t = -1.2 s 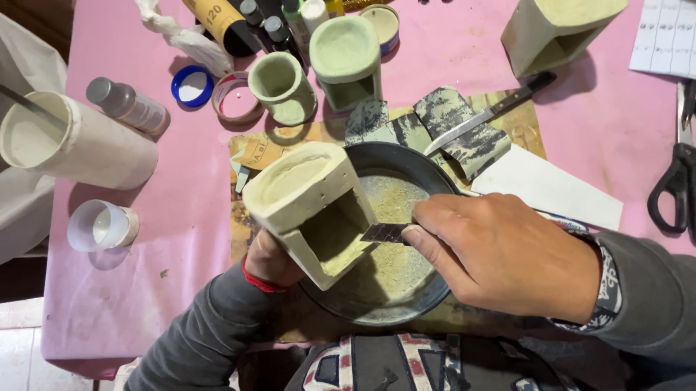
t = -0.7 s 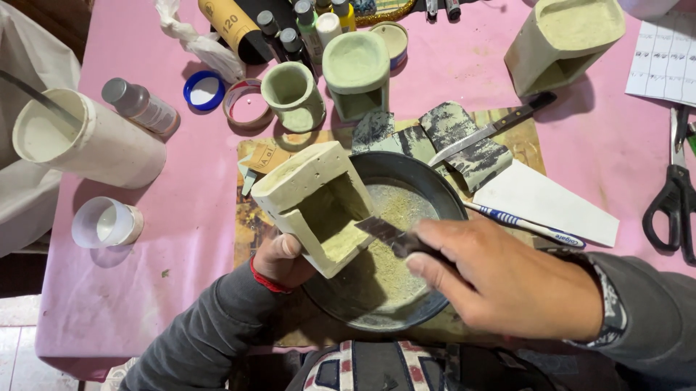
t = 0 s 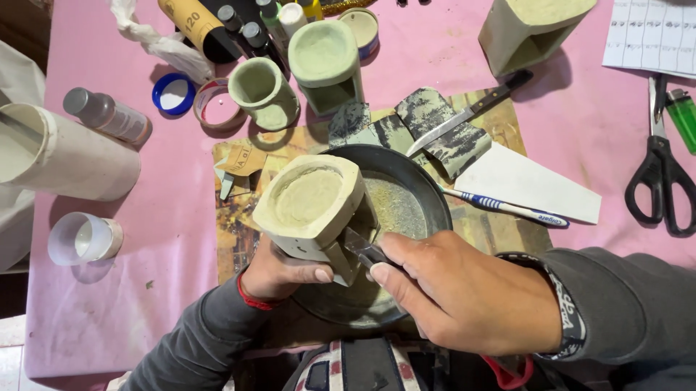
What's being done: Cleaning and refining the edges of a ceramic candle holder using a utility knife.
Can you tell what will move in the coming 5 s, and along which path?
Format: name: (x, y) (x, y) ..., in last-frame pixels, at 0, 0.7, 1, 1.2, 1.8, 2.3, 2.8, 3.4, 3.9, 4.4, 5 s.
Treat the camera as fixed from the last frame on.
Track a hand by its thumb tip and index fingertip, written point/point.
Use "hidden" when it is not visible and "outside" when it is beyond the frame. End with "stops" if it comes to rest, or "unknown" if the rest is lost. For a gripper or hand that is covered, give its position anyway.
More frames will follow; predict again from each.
pale square ceramic candle holder: (315, 215) (310, 211) (307, 211) (301, 209) (294, 204) (288, 207) (295, 206) (286, 199) (282, 196) (284, 198) (290, 200)
red and black utility knife: (424, 299) (408, 303) (404, 298) (413, 296) (407, 289) (439, 292) (432, 313) (427, 308) (415, 317) (421, 291) (418, 286)
left hand: (326, 276)/(326, 204) (334, 272)/(326, 207) (332, 270)/(320, 204) (324, 271)/(311, 202) (319, 261)/(308, 199) (303, 272)/(300, 198) (315, 269)/(309, 203) (302, 252)/(293, 190) (304, 246)/(288, 187) (305, 252)/(289, 193) (315, 255)/(300, 199)
right hand: (379, 281)/(391, 274) (370, 287)/(388, 275) (368, 282)/(382, 277) (374, 275)/(382, 268) (390, 282)/(381, 264) (374, 242)/(399, 273) (356, 255)/(377, 288) (362, 251)/(374, 286) (360, 252)/(367, 287) (366, 252)/(387, 276) (377, 266)/(388, 257)

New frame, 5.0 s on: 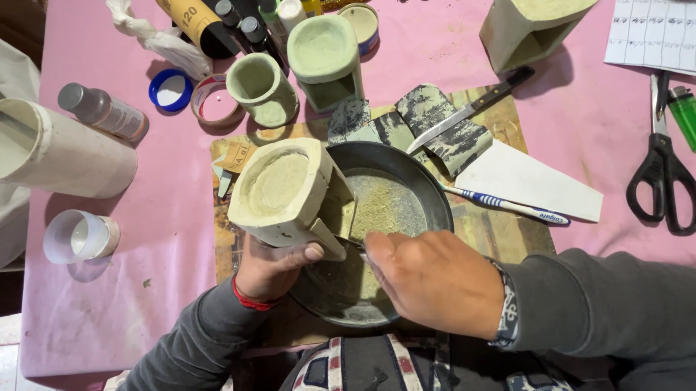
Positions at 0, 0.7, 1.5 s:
pale square ceramic candle holder: (290, 199) (287, 205) (300, 215)
red and black utility knife: (419, 285) (447, 268) (449, 295)
left hand: (315, 253)/(300, 198) (309, 268)/(299, 201) (319, 283)/(306, 200)
right hand: (377, 265)/(388, 256) (375, 226)/(400, 243) (366, 243)/(396, 273)

